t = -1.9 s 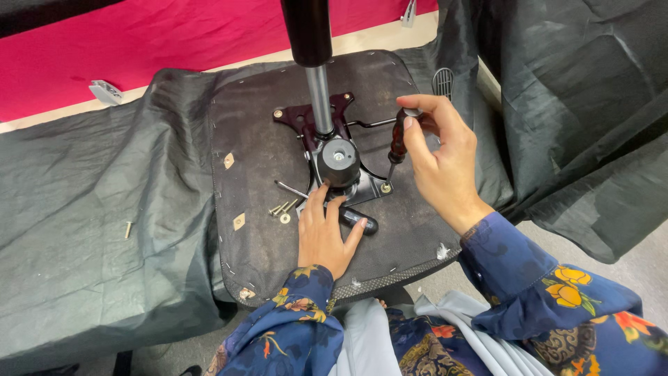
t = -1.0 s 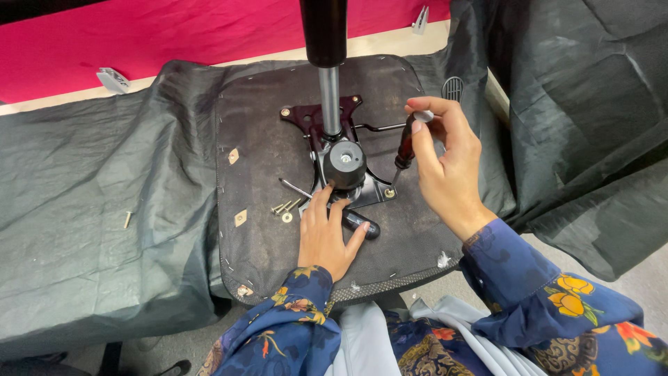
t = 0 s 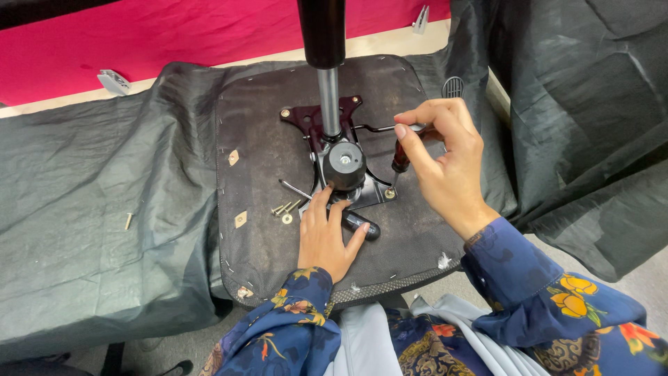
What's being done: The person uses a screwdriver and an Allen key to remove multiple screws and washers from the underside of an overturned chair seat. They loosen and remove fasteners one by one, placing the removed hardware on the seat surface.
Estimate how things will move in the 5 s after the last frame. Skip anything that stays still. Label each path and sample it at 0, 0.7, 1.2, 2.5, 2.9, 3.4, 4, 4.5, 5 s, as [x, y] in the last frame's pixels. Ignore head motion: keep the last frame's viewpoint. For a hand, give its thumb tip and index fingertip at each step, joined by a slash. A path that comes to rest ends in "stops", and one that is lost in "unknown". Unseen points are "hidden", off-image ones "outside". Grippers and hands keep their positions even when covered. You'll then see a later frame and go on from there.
red and black screwdriver: [402, 155] [404, 149] [420, 143] [419, 188] stops
left hand: [365, 227]/[346, 202] [364, 226]/[344, 200] [390, 204]/[380, 176] [398, 186]/[377, 181] [378, 187]/[385, 181] [395, 187]/[379, 177] [393, 189]/[392, 183] [391, 192]/[395, 185] [401, 192]/[397, 187]
right hand: [404, 127]/[404, 116] [412, 131]/[412, 110] [436, 130]/[440, 100] [422, 214]/[430, 199] [419, 213]/[430, 199] [419, 214]/[430, 199] [420, 214]/[433, 202] [419, 213]/[432, 202] [415, 210]/[427, 197]

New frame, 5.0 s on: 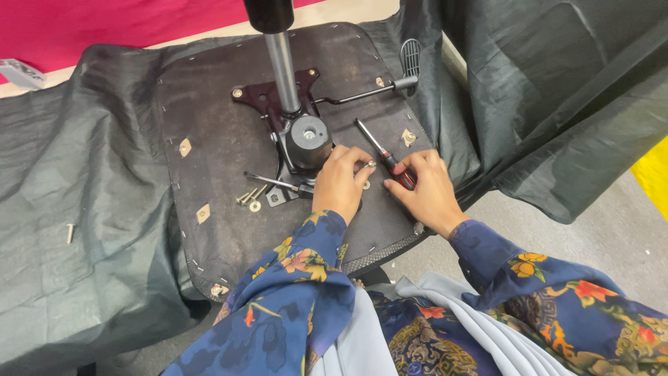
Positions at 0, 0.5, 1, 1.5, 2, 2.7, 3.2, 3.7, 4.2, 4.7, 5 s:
red and black screwdriver: [387, 159] [372, 147] [372, 147] [372, 147] [372, 147] [384, 164] [406, 145] [453, 106] [452, 100] [439, 98] [428, 87]
brass mounting plate screw: [371, 164] [284, 201] [240, 198] [239, 195] hidden hidden hidden hidden hidden hidden hidden
flat metal washer: [366, 185] [354, 192] [353, 192] [358, 189] [263, 208] [265, 213] stops
left hand: [372, 168]/[368, 163] [290, 206]/[282, 194] [242, 203]/[234, 195] [259, 212]/[216, 189] [258, 208]/[242, 183] [255, 201]/[244, 179] [248, 190]/[224, 161] [251, 184]/[231, 170] [253, 186]/[239, 177] stops
right hand: [388, 185]/[399, 170] [362, 183]/[357, 167] [361, 189]/[358, 179] [362, 186]/[362, 180] [267, 205]/[264, 202] [386, 192]/[387, 159] [416, 156]/[422, 134] [461, 96]/[479, 75] [458, 93]/[470, 72] [434, 77]/[439, 64] [426, 73]/[438, 43]

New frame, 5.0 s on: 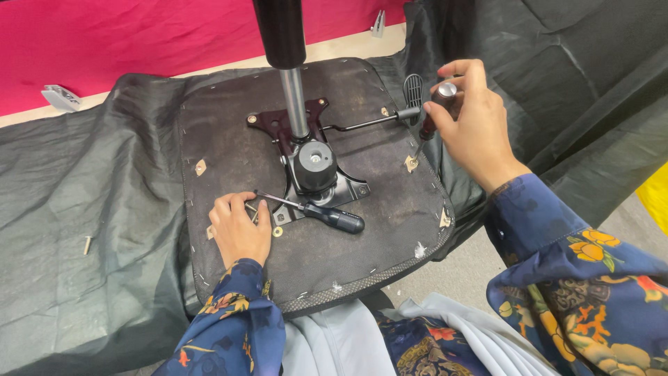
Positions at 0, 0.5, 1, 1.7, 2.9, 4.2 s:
right hand: [432, 105]/[443, 79] [444, 82]/[450, 75] [441, 86]/[445, 76] [440, 92]/[446, 83] [447, 94]/[453, 87] [462, 93]/[461, 80]

